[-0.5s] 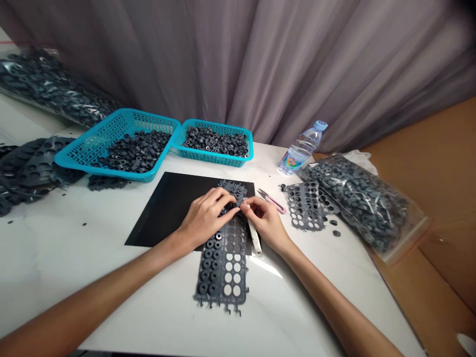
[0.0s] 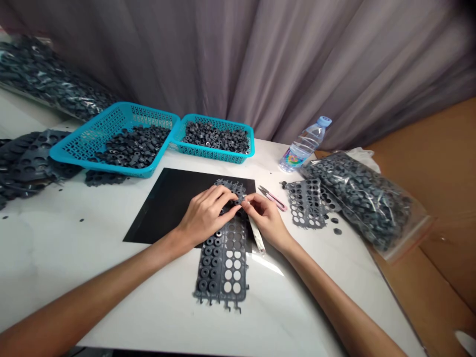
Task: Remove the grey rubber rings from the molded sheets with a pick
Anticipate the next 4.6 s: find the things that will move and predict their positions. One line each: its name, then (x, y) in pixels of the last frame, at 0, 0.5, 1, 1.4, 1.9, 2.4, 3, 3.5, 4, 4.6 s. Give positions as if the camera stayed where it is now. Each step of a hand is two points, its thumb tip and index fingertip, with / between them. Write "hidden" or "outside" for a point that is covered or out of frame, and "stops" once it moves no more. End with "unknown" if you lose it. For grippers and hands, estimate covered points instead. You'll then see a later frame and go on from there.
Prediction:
white craft knife pick: (255, 230) (255, 230) (255, 230) (255, 230) (255, 230) (255, 230) (255, 230) (251, 225) (247, 219) (277, 212)
left hand: (238, 205)/(236, 202) (223, 190)/(217, 186) (238, 205)/(235, 198) (235, 198)/(233, 205) (241, 208)/(240, 197) (237, 201)/(238, 197) (238, 201)/(235, 200) (231, 195)/(232, 180) (226, 204)/(230, 185) (224, 211)/(238, 197)
right hand: (243, 202)/(243, 206) (244, 203)/(244, 208) (244, 204)/(245, 208) (244, 204)/(244, 207) (244, 206)/(244, 208) (244, 205)/(245, 208) (246, 204)/(247, 208) (245, 202)/(245, 206) (258, 203)/(243, 198) (261, 195)/(250, 200)

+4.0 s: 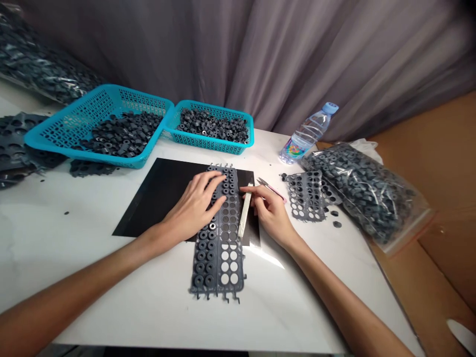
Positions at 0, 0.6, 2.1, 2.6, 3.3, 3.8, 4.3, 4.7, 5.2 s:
white craft knife pick: (245, 212) (277, 204) (274, 209) (272, 204) (272, 207) stops
left hand: (223, 197)/(227, 176) (221, 203)/(235, 189) (230, 200)/(237, 195) (233, 201)/(238, 198) (233, 202)/(236, 198) (233, 201)/(236, 198) (233, 202)/(237, 198) (233, 200)/(235, 198) (233, 195)/(233, 198)
right hand: (256, 196)/(241, 190) (260, 187)/(248, 192) (245, 199)/(244, 202) (245, 199)/(244, 200) (246, 201)/(243, 201) (245, 201)/(243, 200) (244, 204)/(242, 204) stops

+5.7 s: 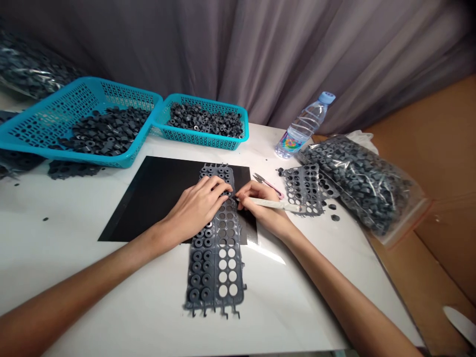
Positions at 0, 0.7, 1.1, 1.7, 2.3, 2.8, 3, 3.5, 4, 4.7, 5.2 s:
white craft knife pick: (269, 203) (268, 204) (265, 204) (271, 202) (270, 204) (260, 222) (255, 225) (249, 221) stops
pink thread snips: (268, 185) (268, 185) (268, 185) (268, 185) (268, 185) (268, 185) (268, 185) (270, 183) (262, 182) (249, 188) (244, 192)
small grey rubber ring: (232, 197) (234, 196) (233, 195) (222, 182) (234, 202) (235, 203) (236, 203) (235, 199) (231, 193) (222, 187) (223, 188)
left hand: (227, 196)/(231, 191) (228, 196)/(232, 192) (226, 194)/(229, 196) (221, 181)/(227, 177) (230, 196)/(243, 194) (233, 199)/(244, 197) (234, 200)/(242, 197) (235, 200)/(239, 194) (232, 195)/(229, 187) (222, 188)/(222, 176) (223, 189)/(221, 178)
right hand: (241, 198)/(240, 198) (240, 199)/(239, 199) (238, 199)/(240, 202) (245, 192)/(244, 192) (242, 192)/(242, 195) (242, 197)/(231, 190) (245, 202)/(231, 187) (270, 183)/(270, 183) (266, 177)/(264, 192) (251, 190)/(247, 208) (247, 194)/(241, 209)

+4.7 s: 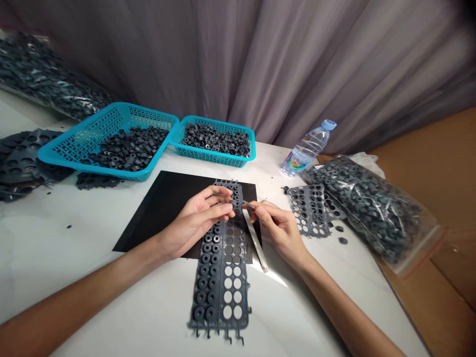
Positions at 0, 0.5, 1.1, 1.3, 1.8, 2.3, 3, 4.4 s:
pink thread snips: (257, 207) (252, 211) (246, 211) (247, 212) (247, 214) (250, 214) (253, 214) (253, 216)
small grey rubber ring: (231, 205) (233, 207) (236, 211) (237, 212) (237, 215) (238, 216) stops
left hand: (232, 207)/(232, 194) (233, 207)/(231, 197) (234, 213)/(234, 201) (234, 214)/(233, 201) (236, 218)/(233, 206) (236, 219)/(230, 206) (237, 220)/(232, 205) (236, 224)/(231, 211)
right hand: (258, 209)/(254, 226) (254, 213)/(248, 227) (253, 215)/(245, 229) (251, 218)/(241, 227) (251, 221)/(235, 213) (254, 219)/(240, 213) (259, 221)/(245, 211) (258, 222)/(247, 213)

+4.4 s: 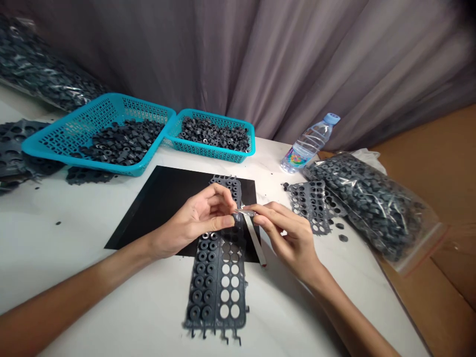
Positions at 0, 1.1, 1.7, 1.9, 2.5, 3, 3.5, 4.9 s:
small grey rubber ring: (237, 216) (238, 209) (236, 208) stops
left hand: (234, 221)/(229, 207) (236, 212)/(234, 207) (235, 211)/(233, 205) (234, 209)/(233, 204) (232, 206)/(232, 201) (233, 209)/(231, 198) stops
right hand: (257, 220)/(246, 210) (262, 214)/(248, 203) stops

